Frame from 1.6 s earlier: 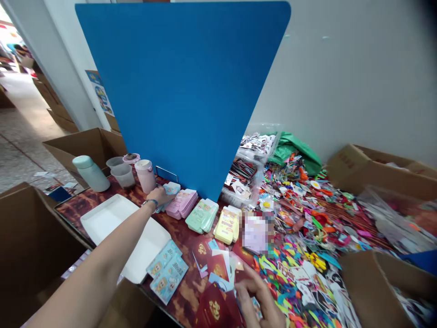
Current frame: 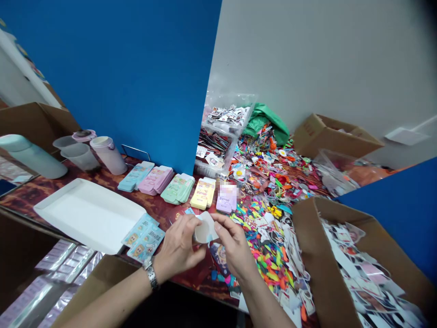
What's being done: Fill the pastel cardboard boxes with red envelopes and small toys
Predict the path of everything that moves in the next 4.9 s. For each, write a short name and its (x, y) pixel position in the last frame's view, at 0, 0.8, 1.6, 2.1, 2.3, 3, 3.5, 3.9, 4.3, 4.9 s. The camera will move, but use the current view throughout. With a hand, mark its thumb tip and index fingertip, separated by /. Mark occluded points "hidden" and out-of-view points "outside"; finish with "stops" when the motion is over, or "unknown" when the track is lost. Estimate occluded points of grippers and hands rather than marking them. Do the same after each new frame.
light blue cardboard box: (203, 228) (203, 231) (204, 232) (205, 227) (206, 233) (202, 236) (198, 231) (204, 239) (207, 241) (213, 244)
red envelope: hidden hidden hidden hidden hidden (220, 256) (226, 246) (216, 231) (208, 236) (214, 239)
left hand: (200, 240)/(203, 223) (205, 240)/(197, 210) (204, 245)/(200, 215) (200, 240)/(201, 212) (198, 240)/(201, 210) (211, 251)/(204, 213) (202, 243)/(196, 220) (209, 249)/(203, 225) (210, 251)/(204, 227) (214, 254)/(209, 229)
right hand: (214, 223)/(207, 217) (212, 238)/(204, 232) (213, 244)/(206, 233) (211, 251)/(206, 233) (208, 249)/(211, 225) (217, 240)/(213, 227) (234, 239)/(230, 233) (230, 242)/(223, 230) (263, 223)/(267, 214) (255, 239)/(255, 241)

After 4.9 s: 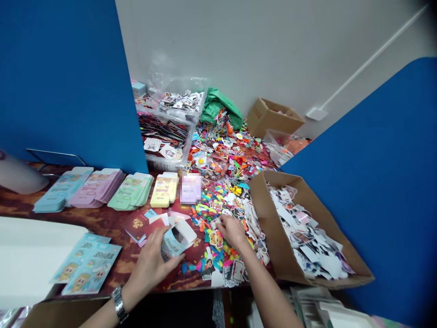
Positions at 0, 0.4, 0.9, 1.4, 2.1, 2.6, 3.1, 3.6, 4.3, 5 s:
light blue cardboard box: (177, 241) (185, 234) (181, 238) (181, 237) (175, 232) (168, 236) (163, 235) (165, 238) (161, 244) (159, 244)
red toy in clear wrapper: hidden hidden hidden (207, 178) (184, 214) (178, 229) (169, 225) hidden hidden hidden
left hand: (179, 250)/(171, 227) (183, 243)/(179, 221) (182, 244)/(180, 220) (181, 247)/(178, 221) (176, 240)/(170, 216) (171, 243)/(164, 220) (170, 240)/(159, 215) (172, 244)/(164, 216) (168, 248)/(158, 218) (167, 249)/(152, 219)
right hand: (219, 221)/(219, 223) (210, 223)/(210, 229) (193, 228)/(187, 222) (210, 186)/(204, 183) (189, 218)/(183, 214) (186, 229)/(187, 232) (180, 226)/(171, 217) (179, 239)/(173, 232) (175, 237)/(163, 231) (173, 247)/(164, 230)

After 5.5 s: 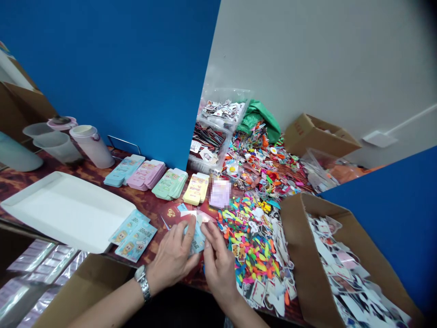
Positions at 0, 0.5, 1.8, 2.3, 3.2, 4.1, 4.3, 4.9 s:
light blue cardboard box: (197, 237) (187, 240) (144, 247) stops
light blue cardboard box: hidden hidden (133, 162) (173, 199) (193, 226) (196, 230) (197, 235) (194, 237)
left hand: (196, 247)/(195, 217) (186, 249)/(185, 217) (141, 164)/(118, 156) (172, 209)/(165, 188) (191, 235)/(189, 203) (189, 239)/(190, 210) (191, 242)/(193, 217) (188, 255)/(196, 228)
right hand: (207, 243)/(207, 222) (192, 243)/(189, 220) unknown

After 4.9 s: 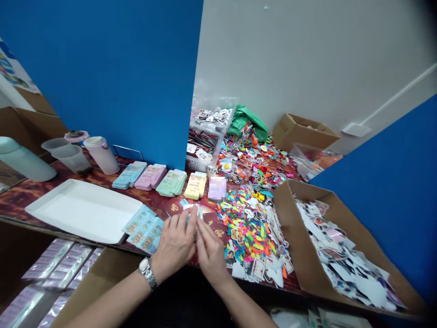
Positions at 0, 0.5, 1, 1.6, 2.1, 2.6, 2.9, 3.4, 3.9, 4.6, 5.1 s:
light blue cardboard box: (195, 216) (192, 239) (184, 223) (191, 214) (195, 222) (202, 223) (205, 224) (209, 225) (215, 223) (210, 223) (209, 222)
red envelope: (214, 228) (214, 228) (215, 230) (219, 216) (214, 209) (205, 222) (207, 223) (211, 224) (212, 222) stops
left hand: (191, 232)/(196, 206) (202, 247)/(195, 216) (195, 239)/(187, 210) (200, 225)/(191, 208) (201, 229)/(194, 214) (206, 232)/(200, 212) (208, 233)/(203, 213) (211, 234)/(207, 214) (212, 230)/(213, 210) (212, 231)/(205, 203) (210, 233)/(203, 204)
right hand: (200, 234)/(197, 215) (204, 233)/(199, 223) (219, 242)/(217, 217) (230, 211)/(226, 208) (229, 207)/(225, 201) (244, 208)/(240, 202) (254, 207)/(252, 210) (243, 213)/(243, 217) (223, 218)/(221, 219) (235, 184)/(234, 177) (241, 172)/(241, 173)

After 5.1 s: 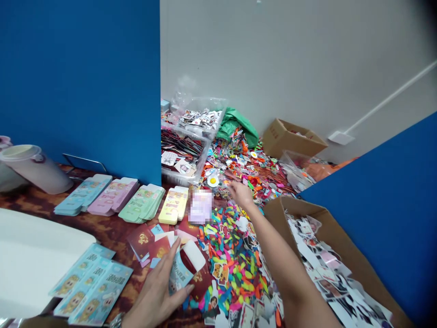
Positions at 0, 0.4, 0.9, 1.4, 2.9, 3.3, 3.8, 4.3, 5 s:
light blue cardboard box: (184, 267) (186, 269) (177, 272) (171, 279) (169, 278) (166, 279) (163, 288) (158, 288) (157, 289)
red envelope: (187, 261) (190, 257) (181, 259) (181, 260) hidden hidden (179, 266) hidden hidden
small toy in clear bag: (227, 183) (222, 209) (193, 249) (190, 260) (188, 253) (187, 265) hidden hidden hidden
left hand: (185, 281)/(177, 241) (190, 277)/(183, 240) (184, 275)/(179, 245) (183, 280)/(177, 247) (183, 279)/(173, 244) (180, 276)/(166, 239) (180, 284)/(170, 245) (176, 284)/(173, 257) (173, 283)/(164, 245)
right hand: (229, 188)/(229, 189) (227, 207)/(226, 210) (201, 246)/(197, 247) (198, 247)/(191, 245) (234, 199)/(232, 186) (197, 260)/(187, 245) (189, 266)/(182, 263) (189, 270)/(180, 257) (182, 275)/(169, 269)

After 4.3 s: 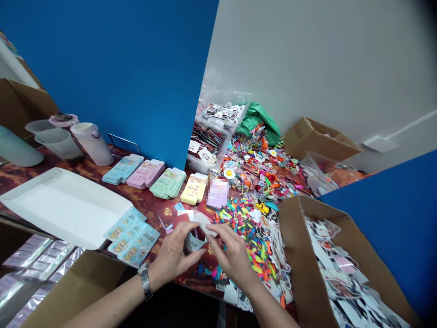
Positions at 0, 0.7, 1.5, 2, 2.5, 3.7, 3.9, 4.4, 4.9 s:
light blue cardboard box: (196, 237) (195, 237) (152, 243) (140, 245) stops
light blue cardboard box: hidden hidden hidden (127, 163) (126, 159) (189, 225) (186, 229) (190, 227) (194, 233)
left hand: (200, 247)/(198, 225) (196, 246)/(193, 213) (158, 249)/(156, 224) (131, 171)/(117, 162) (136, 162)/(114, 155) (183, 239)/(187, 219) (183, 240)/(186, 213) (188, 241)/(184, 207) (182, 241)/(185, 214)
right hand: (213, 236)/(207, 225) (207, 239)/(197, 231) (181, 248)/(180, 226) (187, 249)/(185, 231) (185, 248)/(180, 234) (201, 230)/(196, 217) (199, 225)/(194, 221) (196, 242)/(198, 218) (190, 241)/(192, 221)

